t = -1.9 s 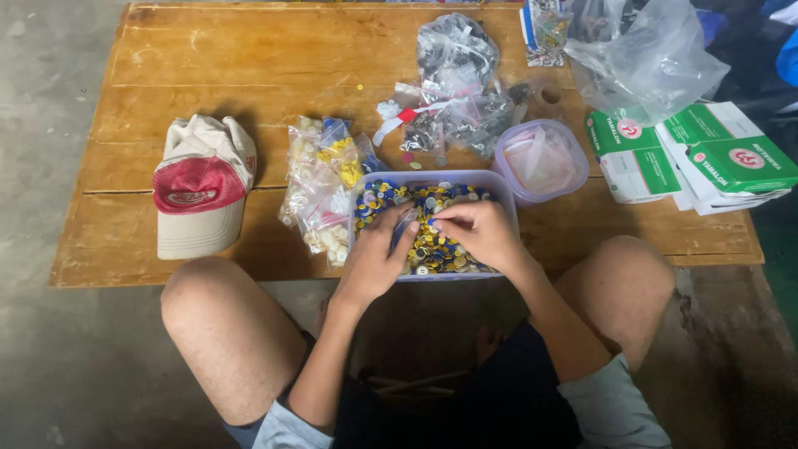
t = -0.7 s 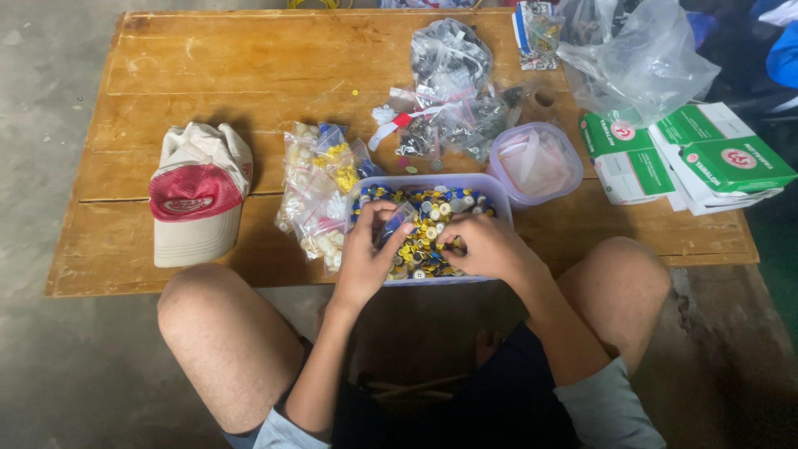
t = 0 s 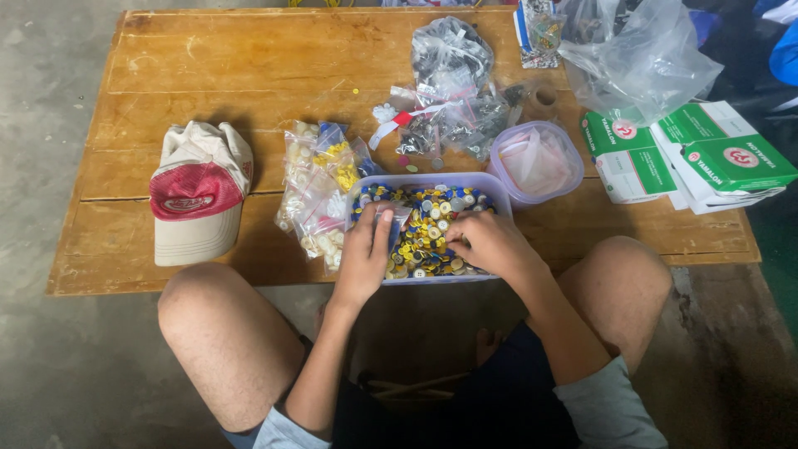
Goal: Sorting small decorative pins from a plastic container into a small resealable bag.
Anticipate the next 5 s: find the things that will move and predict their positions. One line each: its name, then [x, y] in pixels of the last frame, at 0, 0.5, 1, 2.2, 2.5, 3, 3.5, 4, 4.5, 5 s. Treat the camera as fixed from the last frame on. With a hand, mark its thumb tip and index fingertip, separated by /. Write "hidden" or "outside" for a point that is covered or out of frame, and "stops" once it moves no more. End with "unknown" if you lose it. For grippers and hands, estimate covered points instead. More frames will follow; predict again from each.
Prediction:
small clear resealable bag with blue pins: [394, 226] [389, 223] [388, 225] [392, 240] [389, 237] [389, 222] [404, 201] [419, 207] [423, 195] [380, 177]
small blue pin: hidden hidden hidden [419, 230] [419, 225] [440, 196] [442, 183] [428, 193] hidden hidden
left hand: [382, 214]/[395, 212] [389, 213]/[396, 207] [395, 217]/[398, 209] [415, 234]/[412, 225] [411, 226]/[409, 222] [398, 210]/[410, 214] [435, 204]/[434, 200] [441, 215]/[432, 202] [449, 199]/[442, 193] [378, 136]/[396, 144]
right hand: [453, 248]/[451, 245] [451, 256]/[447, 253] [449, 259]/[444, 246] [422, 235]/[414, 221] [424, 228]/[418, 216] [442, 201]/[438, 190] [448, 187]/[438, 171] [430, 195]/[419, 185] [440, 182]/[430, 178] [429, 196]/[426, 187]

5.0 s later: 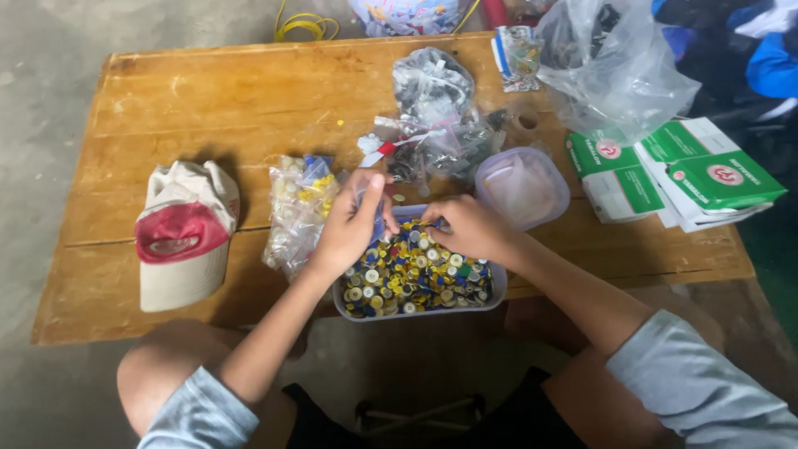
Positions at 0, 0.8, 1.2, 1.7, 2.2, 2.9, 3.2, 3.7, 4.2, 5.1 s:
small clear resealable bag with blue pins: [377, 218] [402, 224] [394, 210] [382, 215] [382, 220] [387, 225] [382, 219] [377, 206] stops
left hand: [374, 180]/[393, 185] [410, 215]/[412, 217] [403, 229]/[409, 187] [382, 231]/[384, 206] [383, 233]/[386, 208] [390, 242]/[389, 218] [402, 232]/[387, 219] [396, 211]/[388, 202] [399, 209]/[390, 191] [393, 208]/[394, 192]
right hand: [428, 231]/[425, 222] [421, 251]/[413, 245] [419, 246]/[416, 243] [386, 257]/[369, 255] [391, 261]/[383, 259] [390, 277]/[392, 268] [393, 249]/[392, 244] [402, 234]/[399, 223] [407, 226]/[402, 214] [409, 220]/[404, 210]

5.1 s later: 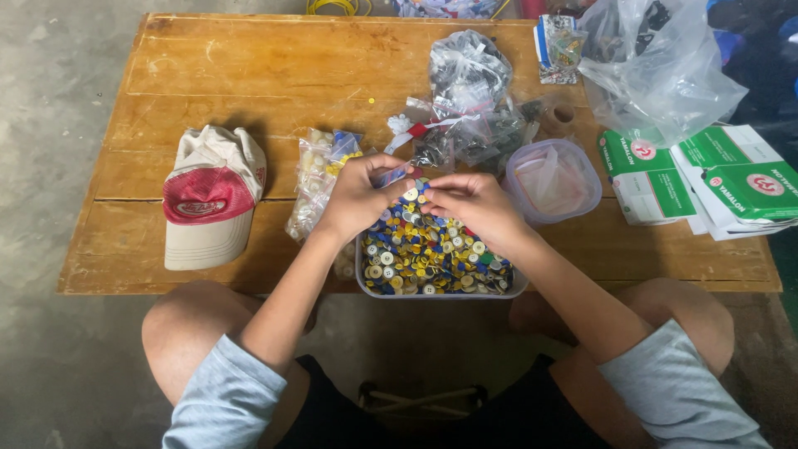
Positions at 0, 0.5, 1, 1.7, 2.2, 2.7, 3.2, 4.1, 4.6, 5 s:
small clear resealable bag with blue pins: [391, 177] [392, 180] [391, 176] [394, 183] [402, 190] [410, 193] [406, 190] [405, 190] [404, 192] [406, 197]
left hand: [412, 184]/[413, 168] [414, 185]/[417, 170] [414, 183]/[417, 167] [411, 189]/[416, 169] [415, 202]/[424, 179] [420, 209]/[430, 177] [417, 206]/[428, 177] [412, 204]/[423, 174] [417, 204]/[418, 178] [425, 214]/[422, 190]

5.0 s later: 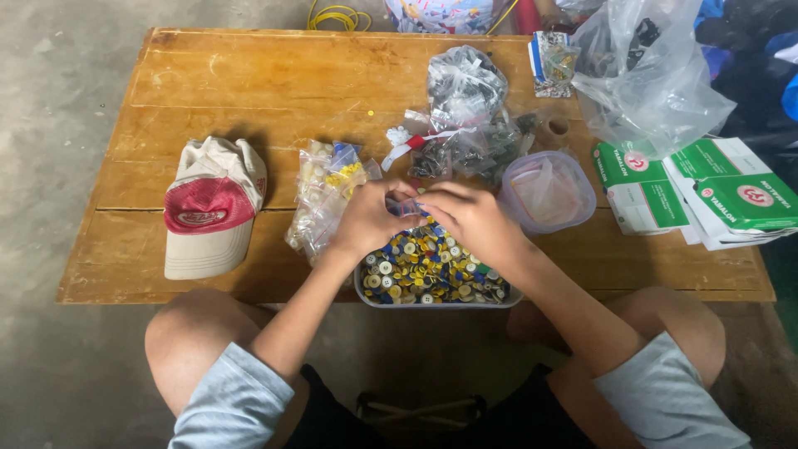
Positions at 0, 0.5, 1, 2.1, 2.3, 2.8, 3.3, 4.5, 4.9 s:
small clear resealable bag with blue pins: [404, 207] [409, 209] [412, 206] [412, 203] [415, 213] [398, 194] [405, 194] [413, 208] [420, 214]
left hand: [423, 223]/[420, 200] [429, 225]/[422, 201] [437, 223]/[432, 191] [439, 223]/[433, 189] [439, 216]/[427, 198] [413, 193]/[403, 182] [424, 194]/[414, 189] [423, 233]/[412, 206] [435, 204]/[428, 193]
right hand: [430, 203]/[414, 198] [428, 209]/[416, 203] [435, 195]/[414, 186] [426, 212]/[421, 204] [437, 196]/[429, 188] [447, 239]/[447, 226] [444, 233]/[441, 224] [440, 222]/[435, 218] [444, 201]/[441, 195]

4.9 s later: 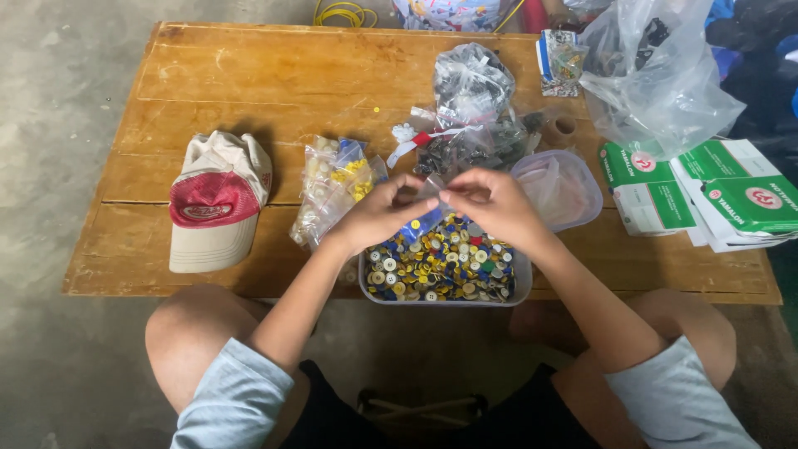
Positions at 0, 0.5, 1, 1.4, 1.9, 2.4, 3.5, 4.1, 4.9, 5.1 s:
small clear resealable bag with blue pins: [425, 212] [433, 170] [437, 167] [435, 177] [429, 181] [432, 179] [435, 169] [436, 173] stops
left hand: [441, 202]/[434, 191] [423, 182]/[411, 156] [417, 171]/[418, 165] [421, 172]/[425, 164] [417, 171]/[422, 168] [416, 168]/[421, 163] [430, 189]/[428, 154] [426, 194]/[435, 161] [427, 187]/[433, 160] [431, 187]/[437, 159]
right hand: [449, 200]/[447, 193] [463, 165]/[470, 160] [470, 162]/[464, 157] [461, 176]/[455, 175] [451, 181]/[437, 174] [452, 180]/[438, 172] [454, 172]/[444, 167] [446, 184]/[435, 172] [440, 188]/[435, 177] [437, 191]/[438, 179]

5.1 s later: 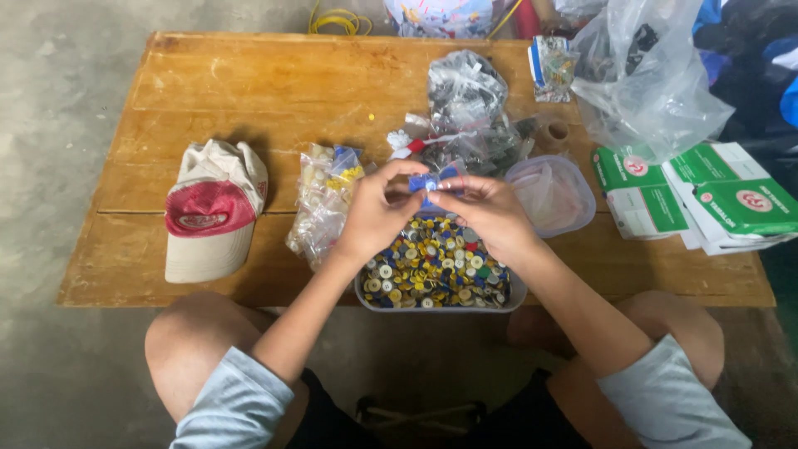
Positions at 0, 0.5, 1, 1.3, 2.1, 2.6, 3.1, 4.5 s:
left hand: [425, 194]/[431, 167] [426, 194]/[437, 170] [423, 191]/[426, 173] [424, 193]/[429, 176] [431, 207]/[442, 176] [436, 203]/[446, 180] [427, 204]/[436, 183] [432, 218]/[438, 195]
right hand: [431, 198]/[433, 186] [432, 195]/[436, 183] [431, 194]/[429, 184] [436, 203]/[436, 194] [434, 202]/[432, 190] [435, 195]/[430, 185] [449, 185]/[440, 192] [433, 210]/[436, 202]

